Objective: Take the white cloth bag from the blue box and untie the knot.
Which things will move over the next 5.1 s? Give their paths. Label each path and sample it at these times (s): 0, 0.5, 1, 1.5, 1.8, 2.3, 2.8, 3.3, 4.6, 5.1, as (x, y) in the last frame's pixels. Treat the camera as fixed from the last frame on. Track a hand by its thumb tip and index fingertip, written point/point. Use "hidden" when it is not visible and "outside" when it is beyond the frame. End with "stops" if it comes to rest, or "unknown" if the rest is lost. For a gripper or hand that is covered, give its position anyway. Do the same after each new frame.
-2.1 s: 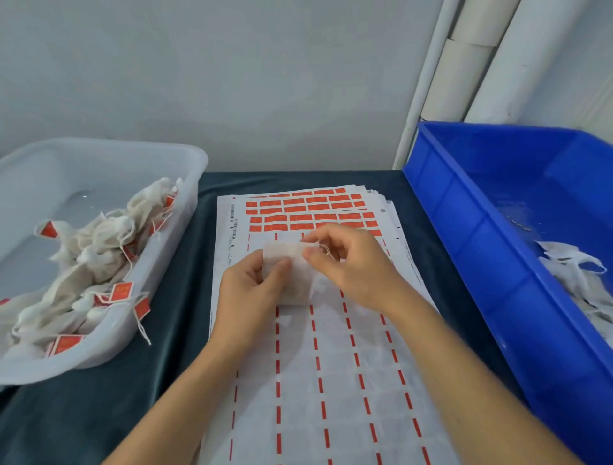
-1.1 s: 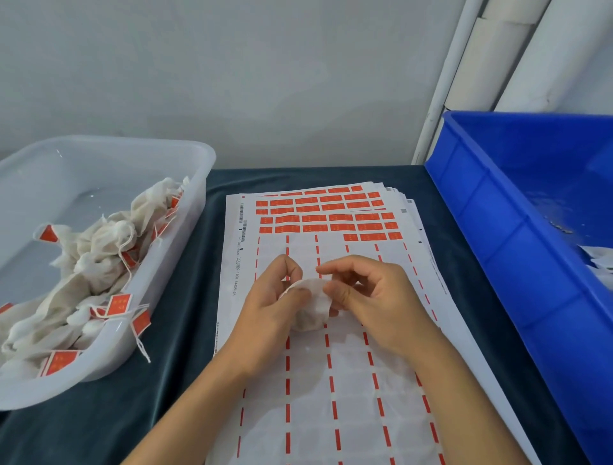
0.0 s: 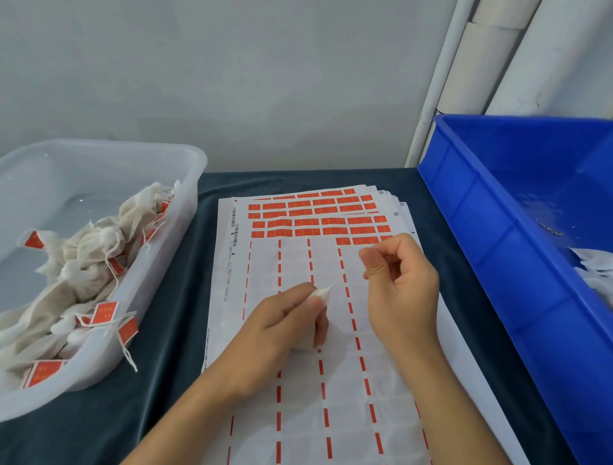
white cloth drawstring bag: (310, 318) (305, 302) (309, 306) (303, 310) (282, 297) (291, 284) (295, 301) (300, 301) (297, 296) (296, 302)
left hand: (314, 292)/(321, 328) (304, 280)/(317, 295) (315, 285)/(326, 302) (311, 290)/(322, 316) (287, 273)/(300, 302) (297, 266)/(314, 273) (314, 292)/(317, 306) (314, 292)/(320, 296) (313, 287)/(319, 303) (312, 278)/(316, 306)
right hand: (368, 243)/(370, 251) (353, 250)/(346, 221) (322, 272)/(321, 274) (329, 267)/(327, 270) (320, 275)/(317, 278) (302, 291)/(306, 290) (309, 276)/(309, 280) (319, 270)/(316, 274) (318, 275)/(317, 279) (314, 275)/(314, 267)

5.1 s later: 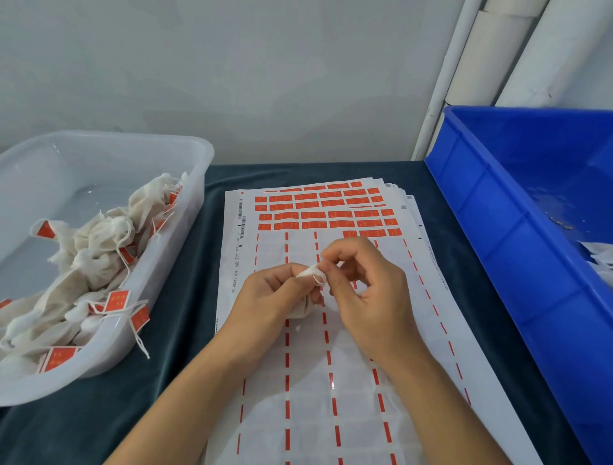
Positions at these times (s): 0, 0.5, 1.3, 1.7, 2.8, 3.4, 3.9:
white cloth drawstring bag: (305, 292) (296, 287) (299, 282) (295, 280) (288, 284) (293, 289) (294, 290)
left hand: (321, 269)/(325, 296) (305, 264)/(317, 292) (308, 274)/(319, 292) (315, 263)/(306, 271) (312, 268)/(321, 270) (313, 268)/(330, 276) (310, 274)/(322, 286)
right hand: (323, 265)/(323, 258) (310, 284)/(311, 267) (313, 285)/(315, 280) (320, 273)/(323, 273) (338, 260)/(338, 256) (350, 248)/(352, 241) (359, 248)/(364, 245)

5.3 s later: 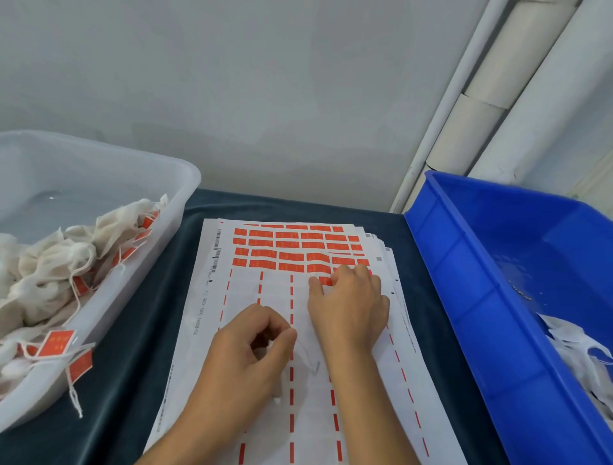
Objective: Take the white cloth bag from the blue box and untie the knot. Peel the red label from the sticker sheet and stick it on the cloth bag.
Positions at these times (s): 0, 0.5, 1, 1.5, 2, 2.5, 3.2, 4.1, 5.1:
white cloth drawstring bag: (273, 369) (274, 370) (274, 369) (274, 373) (276, 319) stops
left hand: (287, 330)/(293, 338) (288, 331)/(293, 341) (287, 330)/(292, 340) (287, 326)/(292, 335) (269, 303)/(274, 293) (267, 317)/(278, 301) (266, 314)/(277, 300) (334, 286)/(301, 279) (324, 281)/(312, 275)
right hand: (312, 272)/(333, 271) (317, 271)/(332, 272) (317, 275)/(329, 261) (316, 279)/(332, 274) (313, 276)/(331, 270) (315, 275)/(328, 274) (315, 282)/(322, 263) (337, 278)/(341, 261) (333, 274)/(329, 273)

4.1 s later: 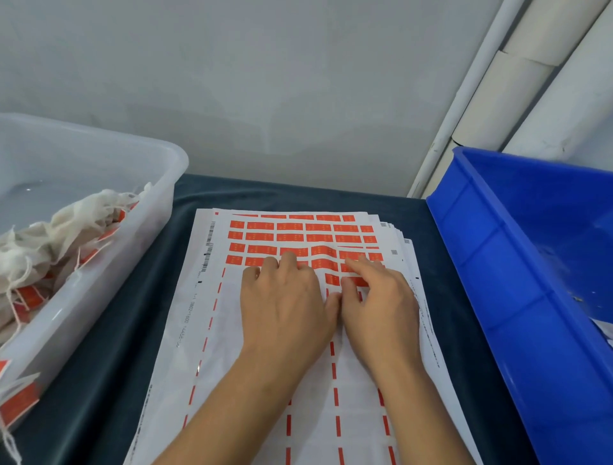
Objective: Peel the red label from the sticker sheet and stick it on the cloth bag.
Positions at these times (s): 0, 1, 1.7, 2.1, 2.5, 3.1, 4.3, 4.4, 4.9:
white cloth drawstring bag: (267, 336) (267, 336) (267, 336) (267, 336) (267, 336) (267, 336) (267, 336) (267, 336) (267, 350)
red sticker label: (340, 280) (332, 280) (332, 278) (331, 279) (332, 280) (331, 280) (383, 256) (380, 254) (358, 235)
left hand: (343, 286)/(305, 277) (331, 279)/(318, 272) (330, 277)/(321, 271) (334, 278)/(322, 268) (335, 280)/(321, 267) (335, 280)/(321, 268) (286, 276)/(285, 253) (282, 285)/(275, 266) (287, 330)/(279, 304)
right hand: (346, 277)/(351, 256) (341, 272)/(337, 271) (329, 271)/(329, 274) (331, 274)/(333, 278) (335, 275)/(335, 276) (332, 272)/(332, 276) (389, 261)/(380, 259) (387, 259)/(380, 251) (366, 242)/(358, 231)

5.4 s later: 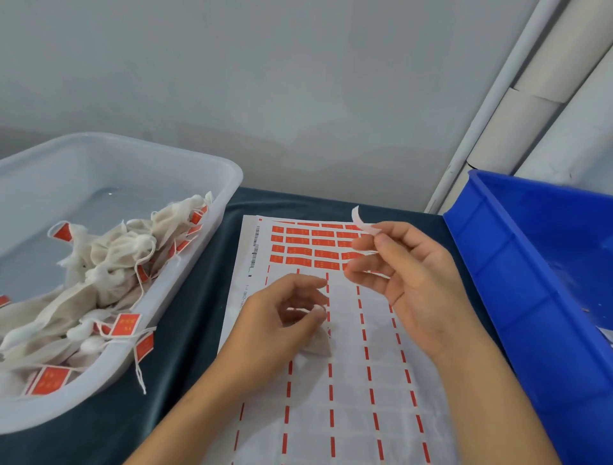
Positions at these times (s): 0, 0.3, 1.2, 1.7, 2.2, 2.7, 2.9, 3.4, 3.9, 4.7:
white cloth drawstring bag: (314, 336) (315, 334) (318, 344) (308, 358) (297, 348) (299, 351) (301, 351) (303, 360) (304, 368) (307, 365)
red sticker label: (362, 222) (364, 227) (336, 287) (342, 283) (358, 285) (362, 286) (378, 283) (324, 342) (334, 307) (384, 291)
left hand: (324, 309)/(327, 285) (312, 315)/(320, 288) (323, 308)/(321, 310) (328, 315)/(332, 325) (314, 283)/(319, 296) (314, 281)/(322, 291) (315, 281)/(323, 292) (318, 287)/(327, 292) (333, 299)/(336, 304) (333, 305)/(338, 314)
right hand: (377, 238)/(364, 231) (376, 255)/(367, 244) (331, 315)/(343, 292) (342, 313)/(348, 285) (368, 293)/(368, 284) (369, 290)/(373, 281) (378, 289)/(375, 280) (334, 335)/(335, 330) (345, 315)/(347, 307) (391, 291)/(382, 281)

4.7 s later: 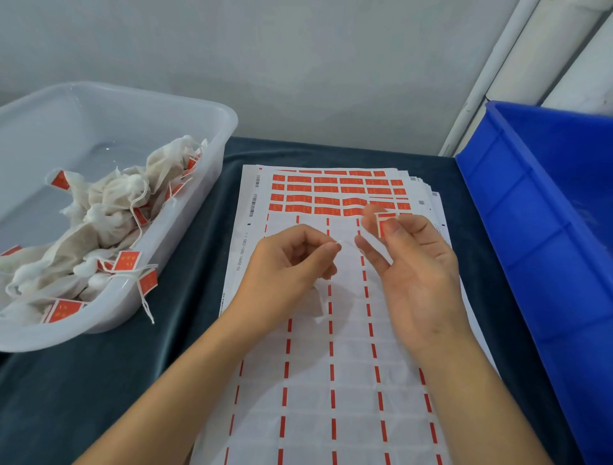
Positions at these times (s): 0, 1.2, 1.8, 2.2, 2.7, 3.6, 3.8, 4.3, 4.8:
white cloth drawstring bag: (309, 301) (315, 298) (313, 297) (310, 296) (310, 297) (314, 297) (315, 297) (302, 270) (303, 274)
red sticker label: (385, 223) (344, 239) (335, 239) (326, 239) (327, 242) (333, 244) (337, 244) (349, 244) (339, 244)
left hand: (333, 242)/(338, 251) (328, 237)/(340, 246) (324, 232)/(336, 243) (325, 231)/(332, 252) (327, 234)/(332, 250) (332, 240)/(338, 249) (338, 242)/(336, 249) (346, 252)/(344, 245) (336, 247)/(334, 232)
right hand: (391, 222)/(383, 214) (343, 244)/(342, 242) (347, 240)/(351, 231) (344, 246)/(330, 231) (347, 248)/(337, 244) (346, 247)/(338, 242) (349, 244)/(341, 244) (357, 242)/(350, 241) (353, 239)/(346, 239)

